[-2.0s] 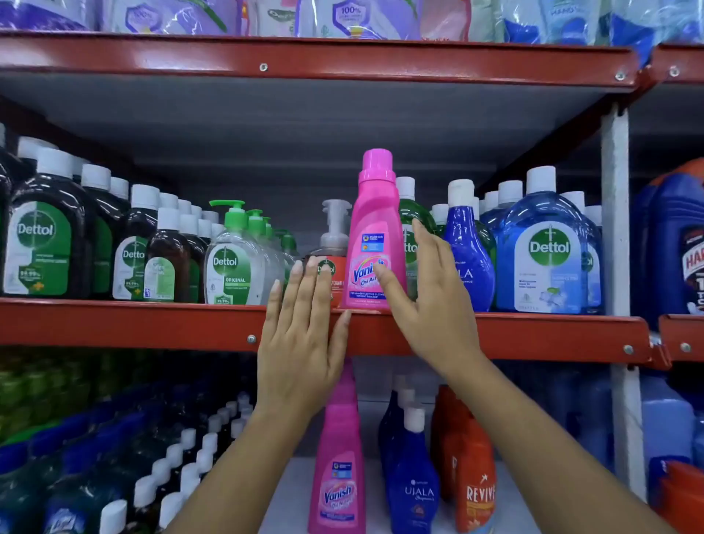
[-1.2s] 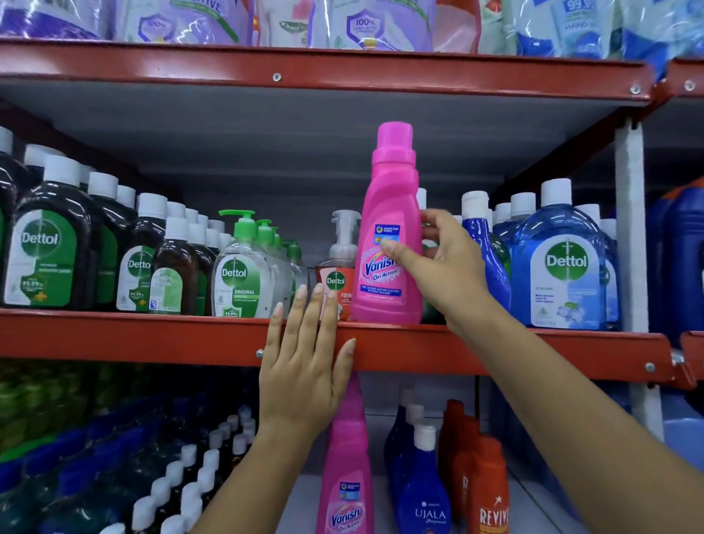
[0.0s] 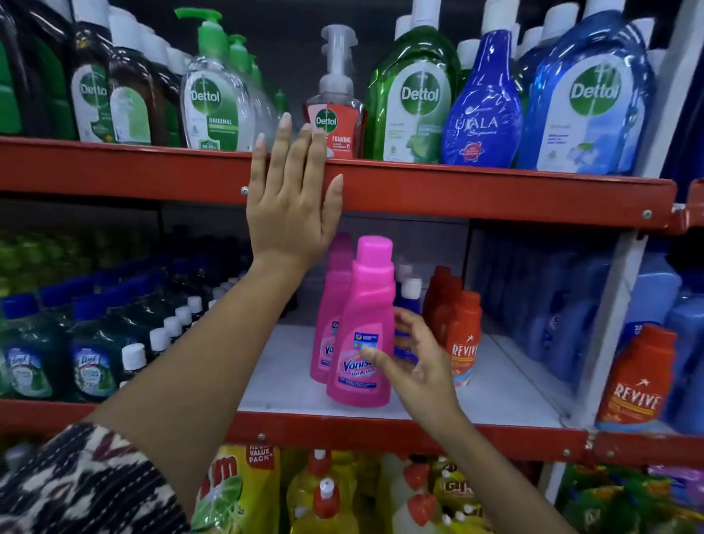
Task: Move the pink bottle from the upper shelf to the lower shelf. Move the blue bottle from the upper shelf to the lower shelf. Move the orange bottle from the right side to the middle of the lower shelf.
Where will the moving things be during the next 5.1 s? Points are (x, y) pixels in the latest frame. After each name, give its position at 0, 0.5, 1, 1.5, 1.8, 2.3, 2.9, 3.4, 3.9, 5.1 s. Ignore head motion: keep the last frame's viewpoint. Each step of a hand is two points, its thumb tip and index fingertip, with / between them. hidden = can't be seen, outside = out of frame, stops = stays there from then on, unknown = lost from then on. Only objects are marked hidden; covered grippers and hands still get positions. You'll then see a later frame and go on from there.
pink Vanish bottle: (365, 325) (348, 341) (354, 354) stops
blue Ujala bottle: (486, 97) (486, 97) (486, 97) (486, 97) (486, 97) (488, 76) (517, 113) (455, 304) (423, 352) (421, 355)
left hand: (333, 168)/(311, 128) (330, 170)/(310, 128) (334, 169)/(310, 124) (408, 186)/(385, 135) (407, 186)/(383, 139) (406, 186)/(382, 141) (407, 185)/(382, 142) (406, 182)/(382, 141) (404, 185)/(381, 145) (400, 185)/(379, 144)
right hand: (364, 351)/(382, 312) (348, 361)/(362, 329) (380, 360)/(401, 310) (487, 186)/(522, 134) (486, 117)/(518, 74) (485, 94)/(504, 71) (529, 128)/(545, 93) (461, 325)/(473, 292) (425, 365)/(436, 340) (631, 365)/(676, 359)

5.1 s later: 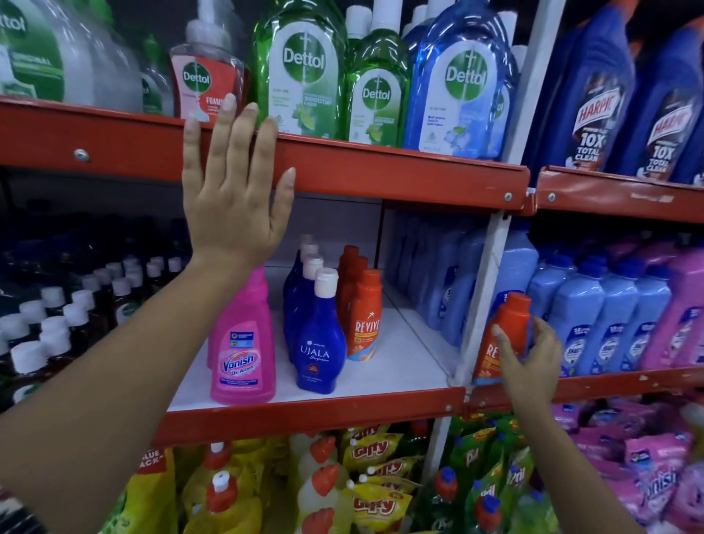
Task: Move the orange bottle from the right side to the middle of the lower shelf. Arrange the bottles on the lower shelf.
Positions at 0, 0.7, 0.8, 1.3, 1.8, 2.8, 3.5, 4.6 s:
pink Vanish bottle: (243, 339) (243, 339) (243, 339) (243, 339) (243, 339) (243, 324) (226, 327) (225, 326)
orange Revive bottle: (503, 339) (511, 329) (489, 333) (391, 332) (379, 335) stops
left hand: (281, 158)/(256, 110) (278, 158)/(254, 109) (277, 159)/(255, 111) (281, 158)/(255, 111) (282, 158)/(257, 114) (242, 360)/(215, 330) (221, 354)/(204, 340) (301, 347)/(294, 330)
right hand: (498, 328)/(532, 320) (496, 325)/(522, 305) (475, 329)/(497, 309) (382, 328)/(399, 303) (368, 332)/(387, 308) (255, 363)/(273, 325) (229, 361)/(251, 329) (319, 350)/(328, 337)

